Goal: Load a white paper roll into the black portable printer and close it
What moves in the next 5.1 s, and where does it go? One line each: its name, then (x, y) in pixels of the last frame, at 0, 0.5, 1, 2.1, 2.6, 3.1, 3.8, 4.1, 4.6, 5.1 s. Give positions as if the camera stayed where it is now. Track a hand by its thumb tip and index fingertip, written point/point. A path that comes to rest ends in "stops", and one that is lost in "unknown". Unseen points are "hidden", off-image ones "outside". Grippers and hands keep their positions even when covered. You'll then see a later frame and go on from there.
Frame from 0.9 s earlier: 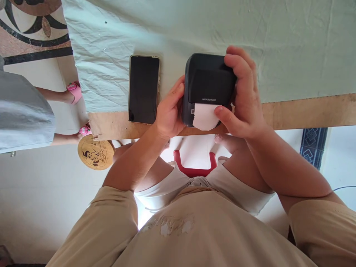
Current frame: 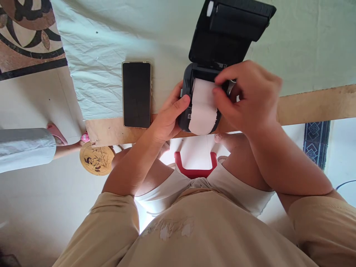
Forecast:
white paper roll with narrow core: (204, 96) (213, 103) (311, 50) (272, 57) stops
white paper roll with wide black core: (234, 77) (234, 77) (234, 77) (234, 77) (238, 74) (228, 78) (212, 84) (206, 88) (200, 94) (199, 98)
left hand: (189, 92)/(198, 82) (193, 97)/(199, 84) (185, 91)/(194, 82) (184, 90)/(195, 83) (184, 90)/(194, 86) (186, 90)/(195, 84) (190, 95)/(194, 80) (192, 95)/(196, 82) (187, 94)/(192, 84) (195, 109)/(190, 86)
right hand: (220, 90)/(217, 90) (214, 112)/(216, 96) (292, 53)/(298, 48) (229, 94)/(233, 59) (227, 86)/(249, 45) unknown

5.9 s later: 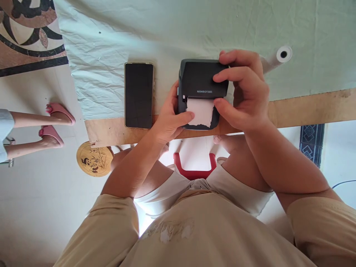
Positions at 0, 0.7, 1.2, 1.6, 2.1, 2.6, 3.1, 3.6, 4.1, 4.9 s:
black portable printer: (201, 95) (202, 98) (202, 99) (202, 99) (200, 97) (198, 96) (207, 100) (201, 98) (209, 97) (209, 104)
white paper roll with wide black core: (200, 111) (199, 122) (199, 122) (200, 122) (200, 120) (199, 118) (205, 121) (198, 120) (210, 102) (215, 106)
left hand: (198, 113)/(190, 86) (190, 97)/(195, 85) (193, 99)/(194, 85) (191, 99)/(195, 86) (191, 94)/(194, 85) (189, 94)/(194, 81) (183, 87)/(201, 88) (175, 85)/(191, 88) (198, 100)/(200, 85) (205, 110)/(205, 88)
right hand: (216, 103)/(213, 83) (213, 106)/(215, 58) (215, 106)/(215, 61) (214, 105)/(216, 61) (212, 99)/(211, 60) (210, 96)/(209, 60) (213, 100)/(220, 62) (205, 114)/(216, 57) (236, 84)/(259, 76) (218, 112)/(215, 97)

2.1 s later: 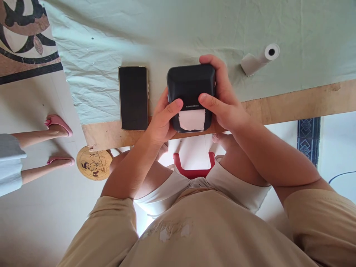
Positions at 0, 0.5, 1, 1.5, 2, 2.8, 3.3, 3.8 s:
black portable printer: (191, 97) (190, 97) (198, 100) (192, 98) (199, 97) (201, 104) (196, 98) (195, 98)
white paper roll with wide black core: (192, 119) (192, 118) (197, 121) (190, 120) (201, 102) (206, 106) (274, 59) (231, 72)
left hand: (182, 95)/(185, 86) (180, 95)/(185, 82) (174, 89)/(192, 88) (166, 87)/(182, 89) (189, 101)/(191, 86) (196, 109)/(196, 88) (184, 96)/(190, 84) (184, 96)/(189, 85)
right hand: (201, 99)/(200, 61) (200, 96)/(198, 62) (204, 100)/(208, 63) (197, 114)/(203, 58) (223, 84)/(243, 76) (211, 111)/(207, 97) (283, 44)/(270, 48) (222, 78)/(228, 66)

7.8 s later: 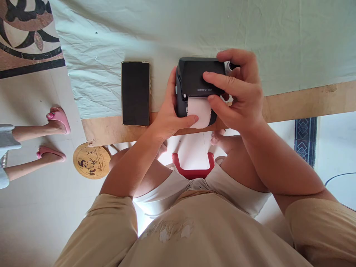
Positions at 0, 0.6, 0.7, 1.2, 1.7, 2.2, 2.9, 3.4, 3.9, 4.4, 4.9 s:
black portable printer: (199, 93) (199, 93) (196, 96) (197, 97) (195, 93) (196, 93) (198, 93) (200, 95) (204, 100) (198, 94) (199, 93)
white paper roll with narrow core: (199, 111) (200, 115) (193, 121) (193, 121) (194, 117) (193, 116) (196, 113) (201, 96) (209, 101) (295, 53) (267, 59)
left hand: (201, 118)/(178, 66) (199, 110)/(179, 63) (184, 92)/(189, 75) (184, 89)/(192, 82) (170, 80)/(187, 83) (170, 81)/(187, 83) (178, 85)/(192, 84) (184, 88)/(197, 82) (194, 97)/(199, 84) (181, 87)/(193, 79) (181, 86)/(192, 81)
right hand: (212, 95)/(203, 79) (210, 99)/(201, 87) (202, 107)/(212, 58) unknown

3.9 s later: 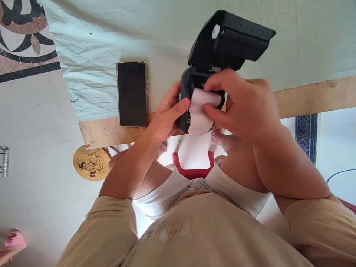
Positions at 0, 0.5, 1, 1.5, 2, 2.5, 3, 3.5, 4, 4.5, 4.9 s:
black portable printer: (201, 99) (195, 93) (196, 92) (196, 91) (196, 92) (191, 91) (194, 92) (193, 93) (191, 91) (197, 95) (197, 91)
white paper roll with narrow core: (206, 100) (295, 48) (266, 55) (256, 49) (264, 40) stops
white paper roll with wide black core: (232, 63) (232, 63) (232, 63) (232, 63) (225, 65) (240, 49) (207, 75) (193, 84) (187, 89) (197, 97) (193, 104)
left hand: (190, 96)/(196, 83) (178, 86)/(189, 78) (178, 85)/(188, 80) (177, 85)/(188, 85) (177, 85)/(188, 82) (170, 84)/(185, 82) (181, 86)/(189, 80) (182, 89)/(188, 78) (189, 98)/(182, 83) (196, 111)/(179, 67) (196, 111)/(176, 66)
right hand: (211, 107)/(208, 96) (287, 53)/(289, 53) (243, 65)/(260, 55) (244, 72)/(262, 32) (219, 83)/(212, 54) (238, 65)/(241, 38) (200, 97)/(200, 71) (204, 89)/(201, 92) (188, 113)/(192, 108) (233, 67)/(228, 16) (211, 102)/(202, 77)

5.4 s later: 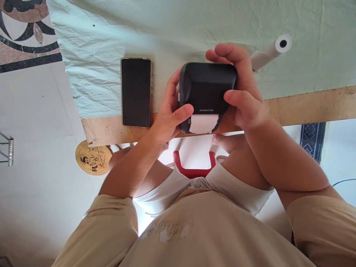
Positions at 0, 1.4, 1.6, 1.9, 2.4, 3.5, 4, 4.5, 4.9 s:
white paper roll with wide black core: (204, 123) (200, 118) (200, 118) (199, 118) (207, 101) (220, 101) (256, 66) (243, 69) (236, 70)
left hand: (194, 101)/(191, 71) (169, 81)/(192, 83) (170, 80)/(193, 89) (173, 80)/(194, 81) (188, 83)/(201, 75) (194, 92)/(202, 80) (186, 85)/(194, 75) stops
right hand: (230, 100)/(217, 51) (219, 106)/(215, 45) (214, 112)/(215, 42) (213, 115)/(220, 39) (238, 79)/(238, 47) (221, 109)/(222, 82) (250, 66)/(251, 59) (233, 75)/(239, 57) (230, 84)/(230, 60)

